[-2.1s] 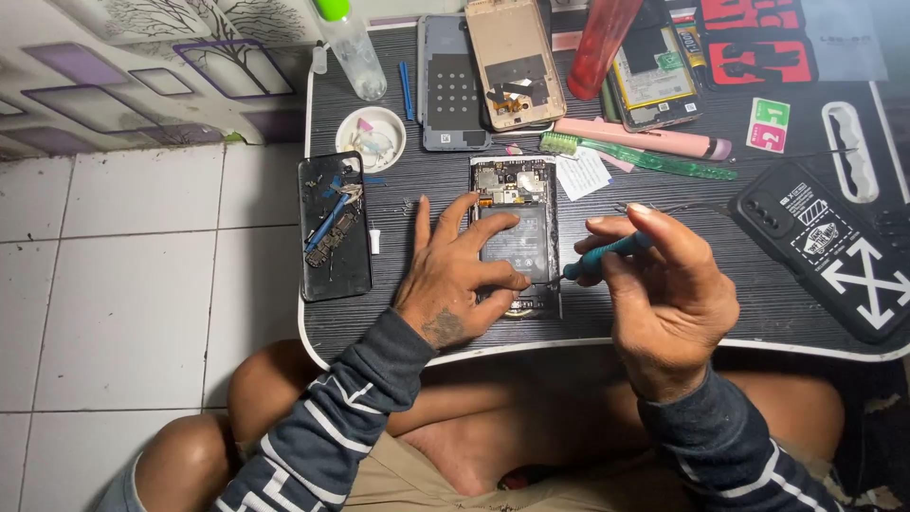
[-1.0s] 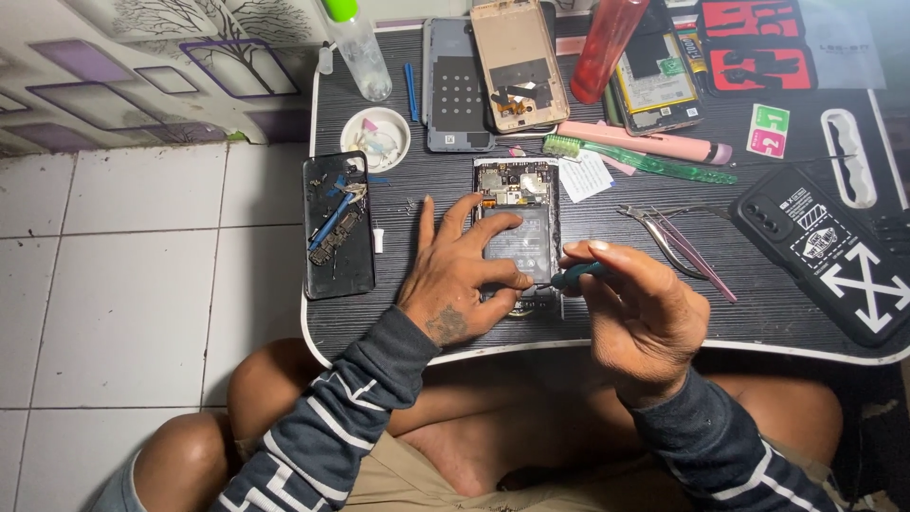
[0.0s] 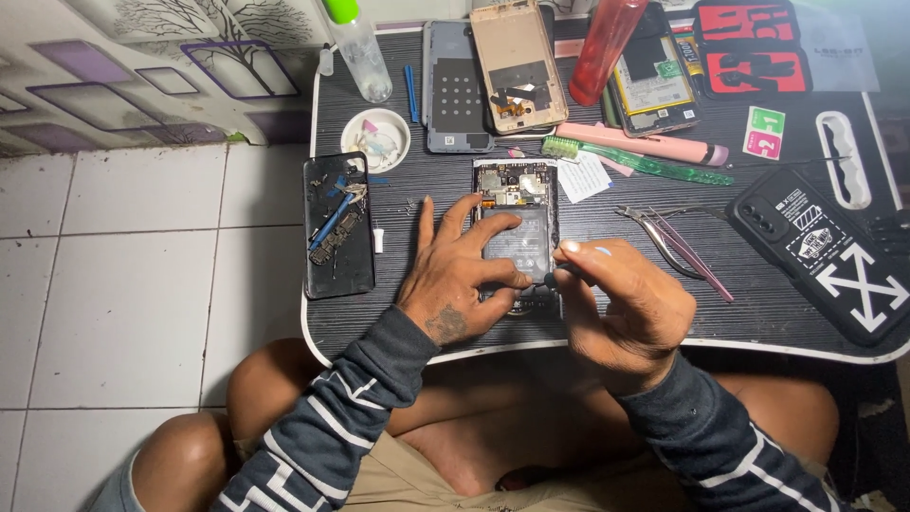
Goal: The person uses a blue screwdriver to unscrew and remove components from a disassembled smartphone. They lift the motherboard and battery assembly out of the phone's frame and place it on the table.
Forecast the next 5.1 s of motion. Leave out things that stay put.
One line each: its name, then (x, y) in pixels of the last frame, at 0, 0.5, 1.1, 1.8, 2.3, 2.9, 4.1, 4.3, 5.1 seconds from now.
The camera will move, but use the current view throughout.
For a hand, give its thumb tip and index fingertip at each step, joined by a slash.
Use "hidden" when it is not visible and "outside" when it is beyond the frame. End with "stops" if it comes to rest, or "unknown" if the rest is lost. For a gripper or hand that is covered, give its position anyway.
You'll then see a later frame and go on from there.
blue precision screwdriver: (567, 266) (579, 265) (583, 262) (573, 257) (558, 263) (558, 267) (562, 265) (558, 270) (585, 252)
right hand: (556, 271)/(566, 253) (580, 256)/(598, 230) (581, 251)/(601, 225) (578, 261)/(593, 206) (545, 263)/(545, 237) (546, 269)/(546, 238) (563, 265)/(553, 224) (558, 273)/(552, 241) (568, 262)/(584, 217)

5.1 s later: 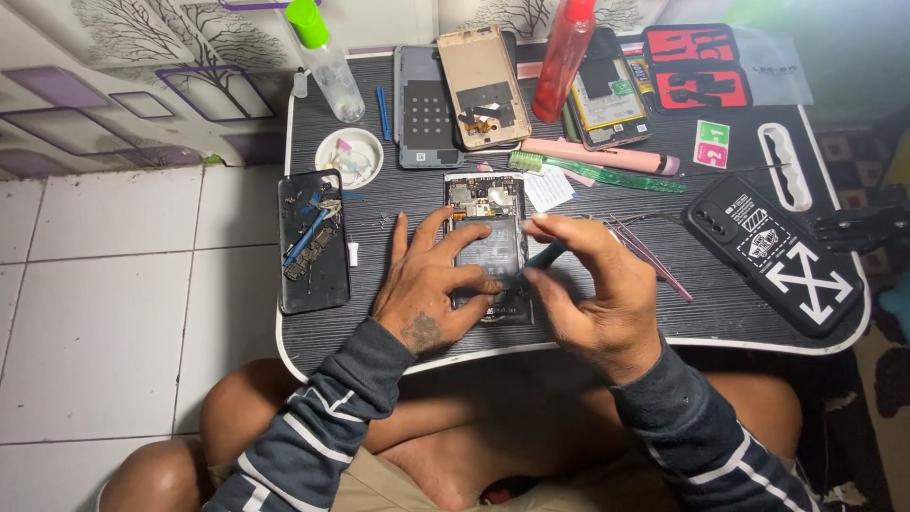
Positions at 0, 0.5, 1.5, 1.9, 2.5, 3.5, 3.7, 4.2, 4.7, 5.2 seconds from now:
blue precision screwdriver: (546, 256) (545, 262) (548, 260) (552, 259) (574, 253) (577, 251) (579, 251) (622, 264) (573, 189) (544, 177)
left hand: (492, 300)/(492, 296) (494, 302)/(492, 298) (489, 301)/(489, 299) (490, 300)/(490, 298) (489, 299)/(489, 299) (489, 300)/(492, 297) (490, 299)/(491, 298) (490, 298)/(492, 297) (417, 195)/(437, 185) (477, 225)/(476, 206)
right hand: (532, 267)/(543, 224) (541, 273)/(536, 235) (559, 257)/(590, 184) (543, 263)/(568, 220) (592, 240)/(631, 185) (597, 238)/(632, 190) (600, 236)/(635, 188) (649, 250)/(685, 203) (609, 177)/(651, 134) (575, 163)/(613, 117)

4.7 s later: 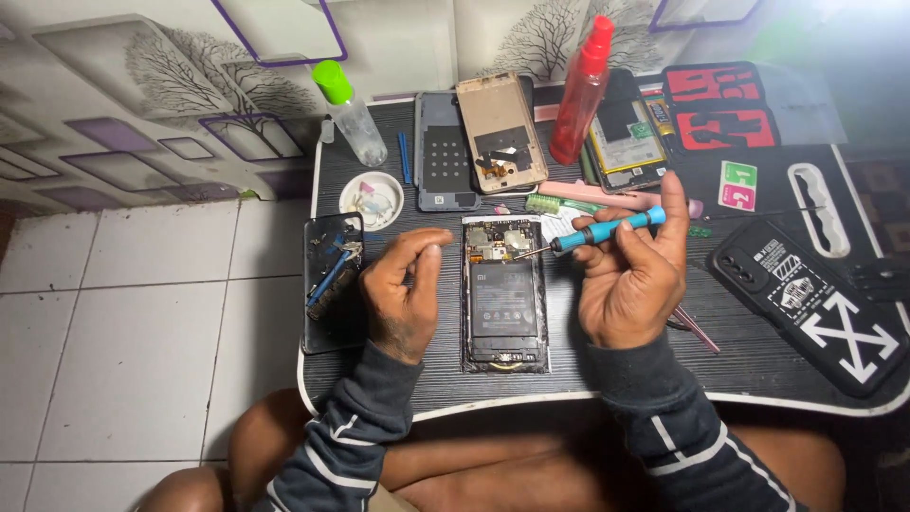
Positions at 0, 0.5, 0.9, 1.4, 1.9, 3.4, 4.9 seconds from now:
blue precision screwdriver: (591, 235) (561, 222) (563, 223) (562, 224) (562, 224) (571, 232) (584, 228)
left hand: (434, 246)/(453, 236) (492, 275)/(492, 255) (487, 267)/(487, 259) (490, 263)/(486, 255) (484, 257)/(490, 257) (490, 261)/(492, 268) (494, 263)/(496, 260)
right hand: (627, 224)/(671, 181) (592, 210)/(631, 163) (595, 210)/(633, 161) (594, 210)/(632, 161) (593, 210)/(632, 161) (582, 221)/(662, 167) (607, 210)/(664, 164)

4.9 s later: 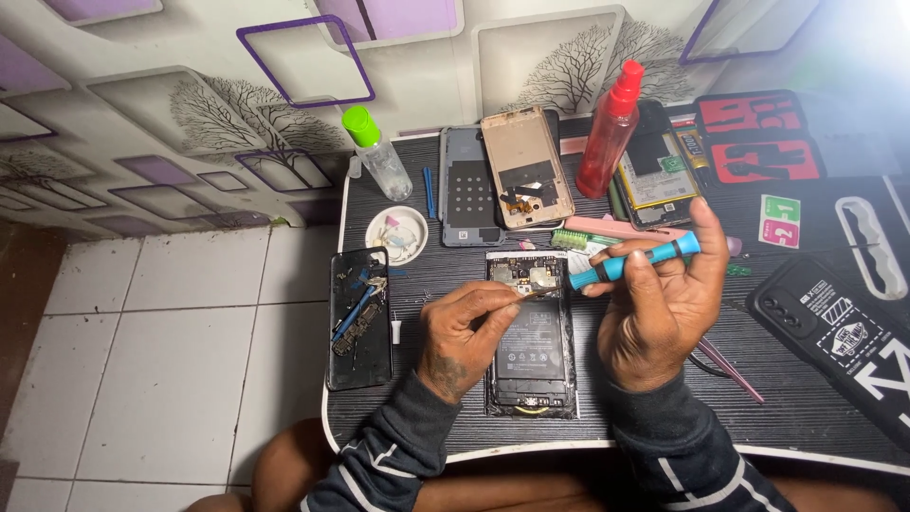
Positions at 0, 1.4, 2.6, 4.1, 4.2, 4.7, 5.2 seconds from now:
left hand: (517, 304)/(519, 301) (499, 304)/(512, 316) (499, 302)/(508, 307) (504, 304)/(507, 330) stops
right hand: (636, 254)/(696, 205) (638, 260)/(696, 205) (636, 269)/(704, 214) (629, 273)/(697, 215) stops

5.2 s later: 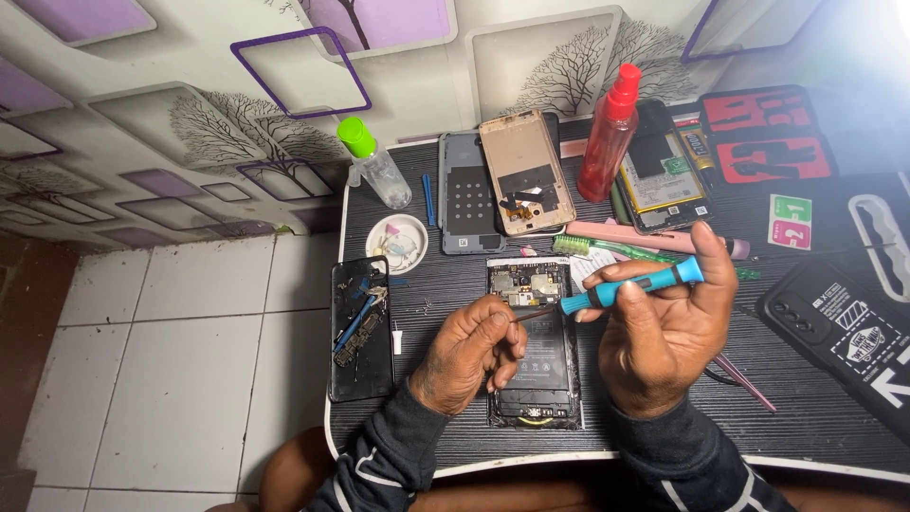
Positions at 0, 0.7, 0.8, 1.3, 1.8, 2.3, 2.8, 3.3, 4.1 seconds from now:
blue precision screwdriver: (609, 294) (603, 297) (603, 295) (602, 293) (662, 313) (684, 428) (649, 420) (643, 419) (639, 417)
left hand: (508, 317)/(511, 338) (501, 308)/(515, 334) (501, 308)/(515, 334) (496, 307)/(519, 333) (507, 351)/(511, 334) (557, 413)/(564, 408) (548, 406)/(562, 409) (544, 404)/(562, 406) (540, 399)/(561, 407)
right hand: (629, 286)/(701, 228) (621, 293)/(695, 243) (620, 289)/(695, 238) (621, 289)/(694, 237) (687, 305)/(804, 252) (697, 427)/(790, 408) (658, 422)/(731, 402) (644, 421)/(708, 399) (635, 421)/(691, 398)

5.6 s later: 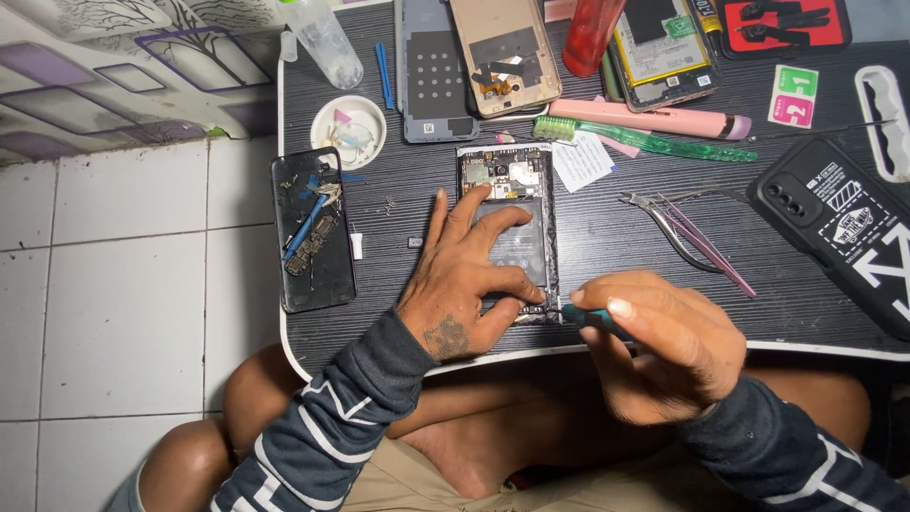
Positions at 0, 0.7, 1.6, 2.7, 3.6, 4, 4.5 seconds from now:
right hand: (595, 320)/(617, 306) (619, 330)/(608, 312) (607, 318)/(606, 309) (616, 312)/(587, 292) (601, 317)/(601, 293) (622, 316)/(600, 281) (598, 312)/(591, 299)

